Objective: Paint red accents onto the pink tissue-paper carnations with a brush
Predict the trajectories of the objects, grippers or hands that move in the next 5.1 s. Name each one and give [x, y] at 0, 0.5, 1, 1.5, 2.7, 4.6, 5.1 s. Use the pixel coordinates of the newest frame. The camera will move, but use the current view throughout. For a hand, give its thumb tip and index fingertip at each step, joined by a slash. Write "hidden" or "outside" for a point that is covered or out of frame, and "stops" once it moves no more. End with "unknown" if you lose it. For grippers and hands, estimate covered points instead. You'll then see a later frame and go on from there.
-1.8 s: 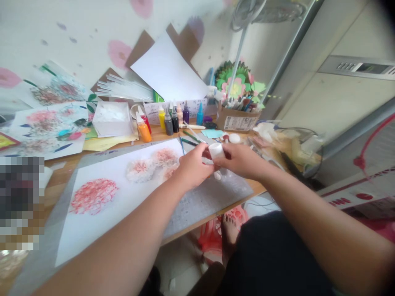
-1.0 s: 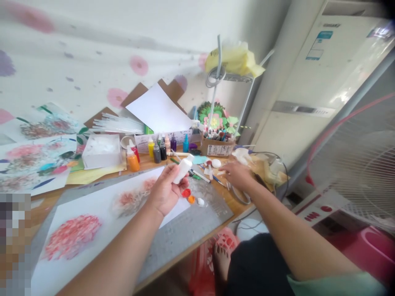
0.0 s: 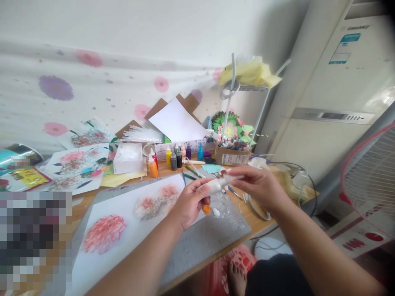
white paint bottle: [213, 187] [210, 187] [212, 190] [204, 193] [161, 169] [162, 166] [162, 166]
white bottle's nozzle cap: [230, 178] [226, 184] [228, 187] [220, 188] [160, 160] stops
red paint bottle: [154, 161] [154, 161] [154, 161] [154, 161] [154, 161] [190, 243] [189, 244]
left hand: [209, 186]/[212, 182] [213, 189]/[214, 182] [215, 193]/[215, 183] [207, 197]/[206, 185] [121, 197]/[124, 189] [175, 242]/[176, 238] [173, 252]/[175, 241]
right hand: [230, 181]/[227, 174] [227, 184]/[226, 183] [225, 185]/[229, 197] [220, 190]/[220, 191] [159, 160]/[161, 157] unknown

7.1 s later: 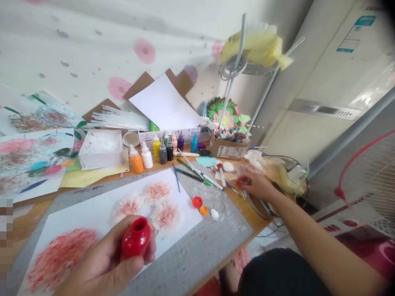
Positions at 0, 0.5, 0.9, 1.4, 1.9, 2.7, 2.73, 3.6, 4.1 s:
red paint bottle: [136, 238] [150, 232] [203, 217] [205, 206] [204, 208] [204, 207] [204, 207] [197, 198] [202, 199]
left hand: [143, 251]/[149, 253] [160, 236]/[154, 215] [208, 225]/[205, 213] [209, 212]/[207, 204] [208, 213]/[205, 206] [207, 210]/[204, 206] [207, 210]/[203, 207] [202, 201]/[198, 191] [206, 206]/[205, 193]
right hand: [238, 182]/[240, 181] [247, 175]/[245, 169] [246, 183]/[243, 179] [258, 184]/[254, 179] [257, 184]/[253, 180] [260, 184]/[256, 180] [260, 184]/[256, 180] [251, 180]/[245, 180] [234, 187]/[233, 191]

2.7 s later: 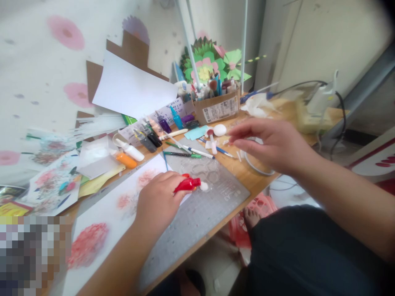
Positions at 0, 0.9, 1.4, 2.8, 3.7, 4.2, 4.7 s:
red paint bottle: [187, 185] [173, 180] [177, 180] [175, 183] stops
blue-handled paintbrush: [223, 151] [223, 151] [220, 152] [242, 123] [243, 135] [244, 139] [239, 142]
left hand: [189, 187]/[187, 185] [179, 181]/[174, 172] [182, 185]/[180, 172] [180, 187]/[178, 177] [177, 182]/[172, 174] unknown
right hand: [234, 142]/[229, 140] [235, 139]/[230, 141] [223, 153]/[225, 157] [250, 136]/[242, 133] [216, 162]/[214, 164] [220, 167]/[216, 165] [215, 164]/[212, 166]

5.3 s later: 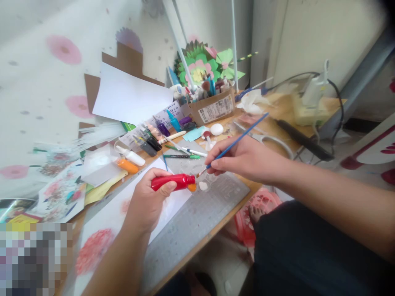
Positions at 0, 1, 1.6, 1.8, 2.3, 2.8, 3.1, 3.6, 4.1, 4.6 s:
red paint bottle: [173, 183] [174, 180] [172, 180] [173, 180] [173, 180] [174, 180] [173, 179] [153, 170] [136, 177] [134, 181]
blue-handled paintbrush: [235, 142] [238, 138] [239, 138] [237, 140] [236, 141] [235, 144] [235, 148] [227, 156] [218, 168] [215, 166]
left hand: [176, 180]/[168, 177] [176, 180]/[169, 175] [175, 179]/[168, 175] [175, 179]/[168, 175] [175, 179]/[168, 175] [176, 179]/[169, 175] [173, 179]/[168, 175] [150, 179]/[150, 172] [133, 184]/[141, 172] [132, 184]/[141, 173]
right hand: [212, 166]/[207, 166] [212, 161]/[212, 163] [211, 162]/[213, 165] [210, 163]/[211, 165] [210, 165]/[209, 167] [211, 167]/[208, 169] [212, 168]/[208, 169] [210, 175]/[208, 177] [205, 180]/[207, 183] [201, 182]/[207, 187]

